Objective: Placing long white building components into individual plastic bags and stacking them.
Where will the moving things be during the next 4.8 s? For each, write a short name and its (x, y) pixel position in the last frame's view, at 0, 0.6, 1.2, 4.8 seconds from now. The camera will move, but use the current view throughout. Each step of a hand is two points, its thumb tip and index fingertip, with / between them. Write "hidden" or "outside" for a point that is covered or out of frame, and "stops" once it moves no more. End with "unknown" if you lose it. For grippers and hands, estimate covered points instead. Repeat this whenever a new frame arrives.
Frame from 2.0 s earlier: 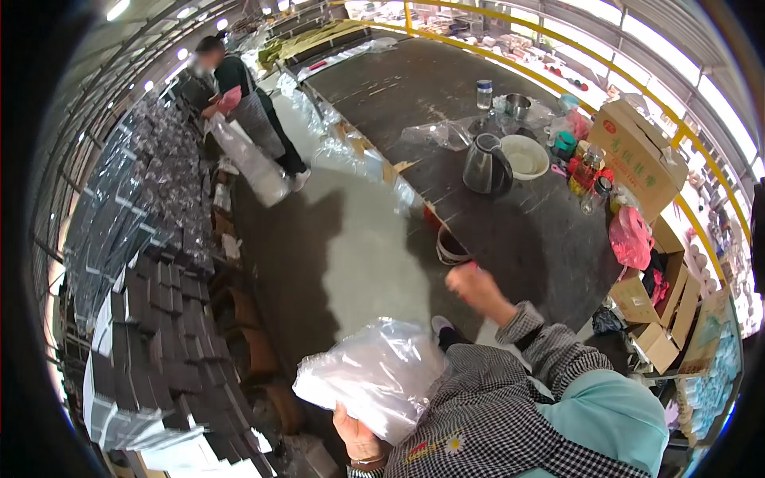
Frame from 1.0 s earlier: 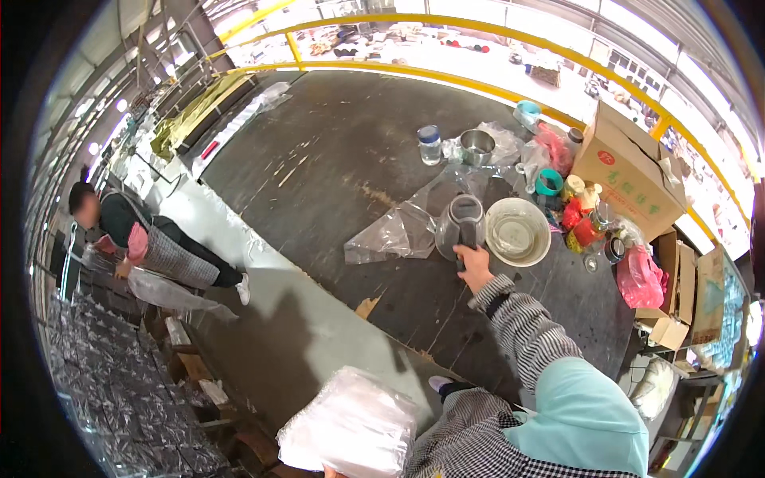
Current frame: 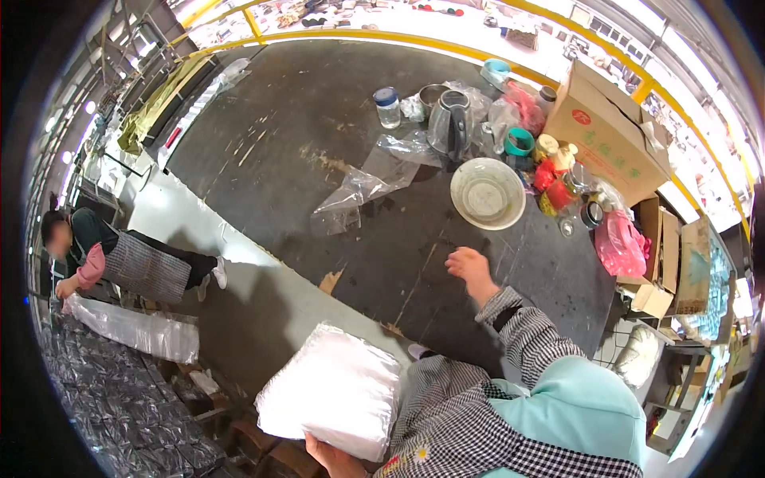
cream plastic basin: (488, 194) (499, 178) (504, 173) (504, 173)
thick stack of long clear plastic bags: (332, 391) (341, 420) (345, 427) (418, 280)
left hand: (317, 428)/(322, 412) (331, 450)/(333, 437) (333, 476)/(330, 452) (247, 279)/(241, 266)
right hand: (456, 252)/(452, 249) (504, 210)/(510, 199) (422, 337)/(413, 341) (595, 331)/(595, 319)

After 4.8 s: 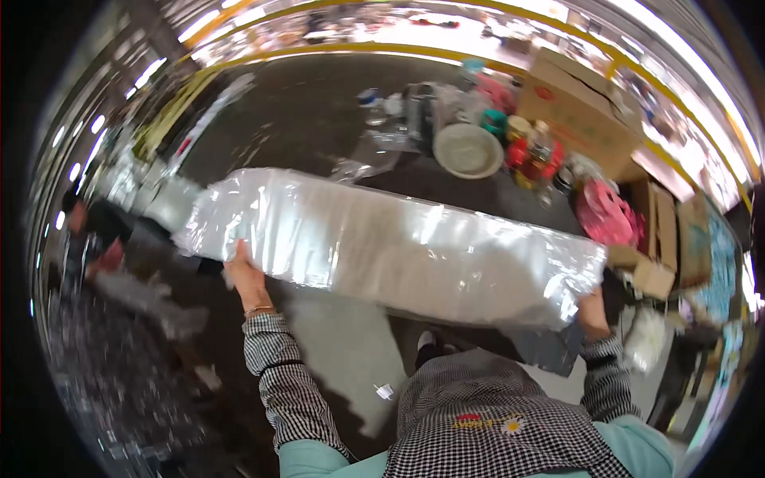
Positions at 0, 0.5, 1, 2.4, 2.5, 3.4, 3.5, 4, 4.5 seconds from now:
thick stack of long clear plastic bags: (394, 251) (456, 268) (411, 253) stops
thin bunch of clear plastic bags: hidden hidden hidden hidden (519, 298) (555, 265) (485, 311) outside outside
left hand: (241, 241)/(237, 232) (343, 250)/(334, 250) (500, 320)/(498, 279) (552, 311)/(559, 306) (551, 312)/(557, 307) (526, 264)/(527, 250) (441, 357)/(410, 339) outside outside
right hand: (573, 287)/(571, 275) (575, 327)/(591, 320) (549, 301)/(562, 285) (602, 364)/(612, 354) (603, 363)/(613, 353) (543, 308)/(573, 274) (503, 334)/(550, 280) outside outside

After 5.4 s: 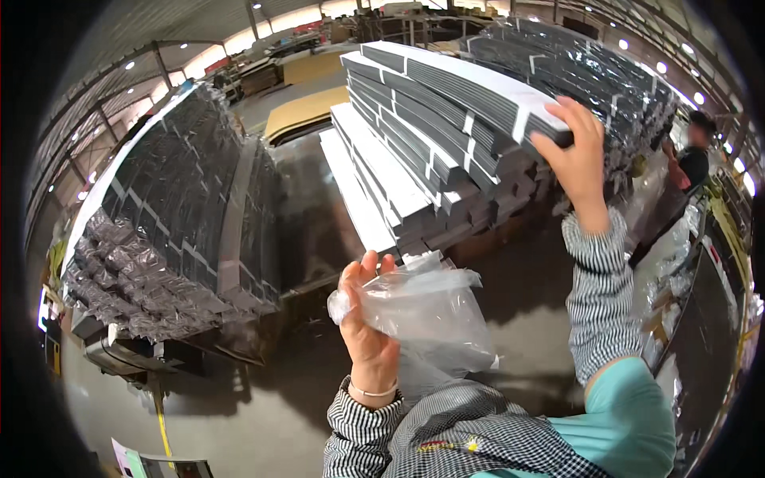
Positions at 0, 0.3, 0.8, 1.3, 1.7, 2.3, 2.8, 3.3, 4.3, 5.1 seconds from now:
cream plastic basin: outside outside outside outside outside outside (624, 400) (569, 423) (592, 419) (678, 387)
thin bunch of clear plastic bags: (421, 320) (494, 331) (529, 356) (521, 381) (555, 407) (556, 384) (514, 349) (480, 345) (492, 353) hidden
bundle of long white strips: (466, 81) (526, 101) stops
left hand: (355, 286)/(364, 259) (433, 293)/(442, 279) (511, 284)/(515, 274) (541, 316)/(539, 322) (574, 347)/(568, 344) (562, 332)/(558, 332) (503, 296)/(500, 302) (468, 309)/(464, 313) (490, 323)/(486, 327) (533, 303)/(530, 306)
right hand: (545, 139)/(557, 111) (528, 319)/(555, 289) (572, 326)/(567, 331) outside outside outside (595, 426)/(595, 423) (538, 432)/(541, 433) (578, 438)/(586, 439) (657, 410)/(662, 408)

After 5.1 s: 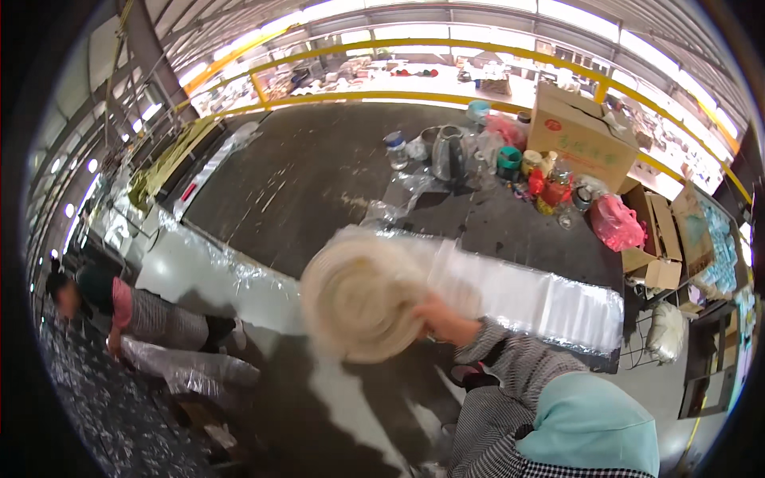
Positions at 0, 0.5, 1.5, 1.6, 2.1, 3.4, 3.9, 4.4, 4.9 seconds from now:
cream plastic basin: (363, 298) (498, 116) hidden hidden hidden hidden hidden hidden hidden
right hand: (409, 315)/(398, 296) (508, 129)/(512, 132) unknown

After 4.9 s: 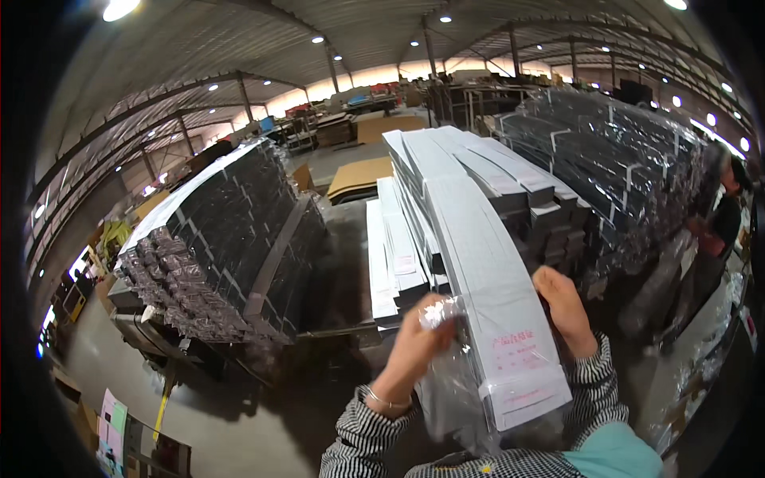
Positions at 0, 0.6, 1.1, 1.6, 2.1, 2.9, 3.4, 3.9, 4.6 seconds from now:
thin bunch of clear plastic bags: (445, 382) (435, 430) (408, 435) (294, 423) (235, 381) (257, 363) (316, 359) (408, 361) (455, 356)
bundle of long white strips: (480, 257) (453, 244) (424, 369) (332, 380) (307, 291) (264, 253) stops
bundle of long white strips: (480, 161) (480, 161) (480, 161) (480, 161) (480, 161) (480, 161) (421, 179) (444, 204) (444, 204)
long clear plastic bag: (514, 382) (473, 412) (429, 391) (334, 380) (305, 285) (264, 253) stops
left hand: (452, 316)/(456, 313) (441, 385)/(441, 371) (399, 391)/(386, 365) (276, 384)/(281, 367) (199, 363)/(191, 357) (208, 372)/(210, 370) (265, 330)/(259, 321) (357, 308)/(349, 289) (445, 362)/(452, 337)
right hand: (535, 276)/(536, 292) (486, 364)/(480, 367) (441, 344)/(435, 345) (371, 392)/(376, 366) (324, 359)/(331, 340) (273, 283)/(272, 271) (449, 219)/(456, 193) (420, 334)/(424, 307) (521, 324)/(527, 319)

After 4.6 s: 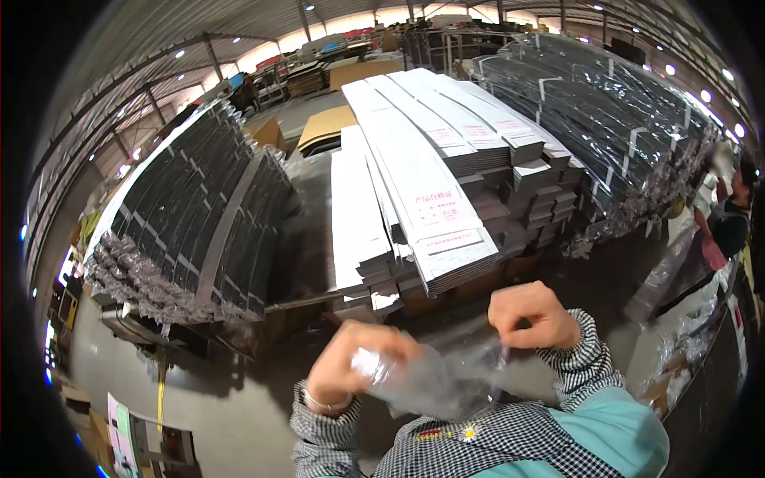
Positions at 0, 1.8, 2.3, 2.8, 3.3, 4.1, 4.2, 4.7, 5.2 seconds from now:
thin bunch of clear plastic bags: (412, 382) (408, 387) (370, 418) (339, 425) (236, 404) (248, 393) (250, 392) (257, 385) (328, 388)
bundle of long white strips: (409, 167) (408, 198) (395, 368) (338, 410) (284, 323) (263, 166) (211, 220) stops
bundle of long white strips: (418, 116) (418, 116) (418, 116) (418, 116) (418, 116) (418, 116) (418, 116) (418, 116) (387, 154)
long clear plastic bag: (466, 370) (458, 393) (399, 404) (323, 418) (267, 300) (262, 166) (211, 220) stops
left hand: (399, 391)/(409, 357) (425, 369)/(419, 347) (375, 387)/(358, 364) (332, 405)/(327, 387) (176, 373)/(168, 352) (190, 356)/(193, 356) (188, 361)/(189, 361) (216, 374)/(220, 367) (256, 318)/(250, 295)
right hand: (501, 342)/(510, 334) (482, 331)/(480, 336) (423, 346)/(425, 344) (391, 371)/(387, 342) (343, 398)/(338, 377) (260, 191)/(264, 191) (246, 229)/(252, 223) (364, 229)/(363, 203) (425, 232)/(443, 195)

